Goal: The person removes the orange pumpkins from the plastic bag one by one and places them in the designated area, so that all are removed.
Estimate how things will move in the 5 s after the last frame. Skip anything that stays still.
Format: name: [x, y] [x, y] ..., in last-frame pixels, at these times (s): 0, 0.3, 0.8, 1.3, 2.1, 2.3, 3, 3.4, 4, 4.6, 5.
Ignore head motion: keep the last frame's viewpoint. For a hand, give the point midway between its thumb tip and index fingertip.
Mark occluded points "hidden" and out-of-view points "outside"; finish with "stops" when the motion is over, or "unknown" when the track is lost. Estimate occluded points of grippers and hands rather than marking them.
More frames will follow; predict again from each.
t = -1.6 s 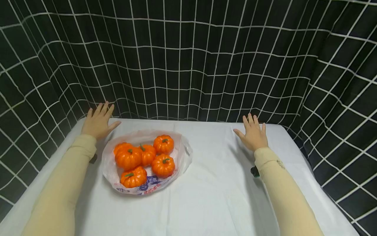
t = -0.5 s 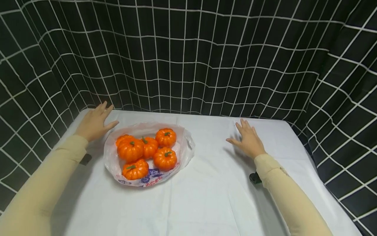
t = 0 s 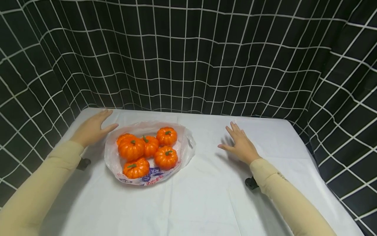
small orange pumpkin: [166, 158] [166, 158] [166, 158] [166, 158] [166, 158] [166, 158] [166, 158] [166, 158] [167, 158] [172, 154] [181, 151]
left hand: [130, 118] [132, 120] [134, 127] [134, 129] [134, 130] [134, 130] [135, 130] [135, 130] [133, 130] [130, 130] [129, 131]
right hand: [228, 134] [223, 137] [215, 139] [206, 143] [188, 151] [185, 153] [178, 153] [177, 153] [179, 154] [183, 150] [193, 147]

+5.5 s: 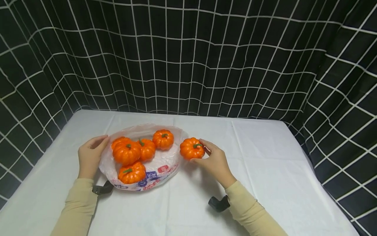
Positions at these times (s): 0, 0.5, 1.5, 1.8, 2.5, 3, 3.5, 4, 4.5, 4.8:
small orange pumpkin: [192, 149] [206, 145] stops
right hand: [203, 146] [215, 143] [218, 140] [218, 139] [208, 137] [179, 141] [157, 145] [147, 146] [143, 146] [143, 146]

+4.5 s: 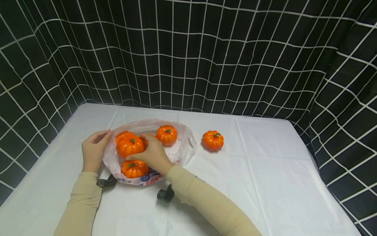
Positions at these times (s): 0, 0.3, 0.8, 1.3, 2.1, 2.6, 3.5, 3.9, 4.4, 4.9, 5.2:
small orange pumpkin: [130, 146] [130, 146] [133, 145] [156, 139] [199, 137] [221, 137] [239, 139] stops
right hand: [147, 142] [146, 142] [150, 142] [170, 136] [209, 135] [229, 135] [246, 137] stops

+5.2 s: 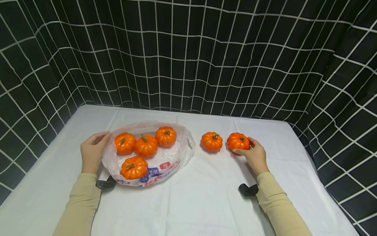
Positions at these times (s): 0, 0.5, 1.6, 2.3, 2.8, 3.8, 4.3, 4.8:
right hand: [245, 140] [245, 140] [199, 142] [179, 146] [165, 153] [151, 161] [148, 161] [153, 160]

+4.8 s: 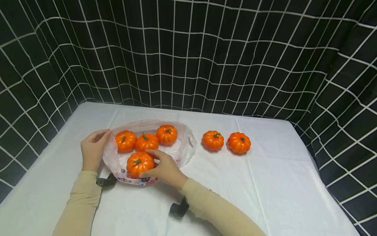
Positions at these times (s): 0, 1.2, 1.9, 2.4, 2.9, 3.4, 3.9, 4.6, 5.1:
small orange pumpkin: [140, 165] [210, 159] [243, 158] [259, 156] [266, 149] stops
right hand: [154, 158] [220, 154] [250, 153] [265, 151] [269, 143] [271, 142] [273, 141] [273, 140] [253, 130]

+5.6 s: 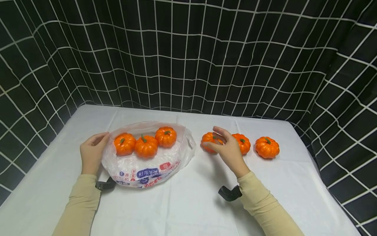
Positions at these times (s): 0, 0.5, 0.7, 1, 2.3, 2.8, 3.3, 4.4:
small orange pumpkin: [166, 136] [166, 136] [166, 136] [166, 136] [166, 136] [169, 137] [183, 146] [215, 169]
right hand: [216, 133] [191, 135] [185, 135] [177, 133] [177, 133] [181, 133] [195, 142] [225, 165]

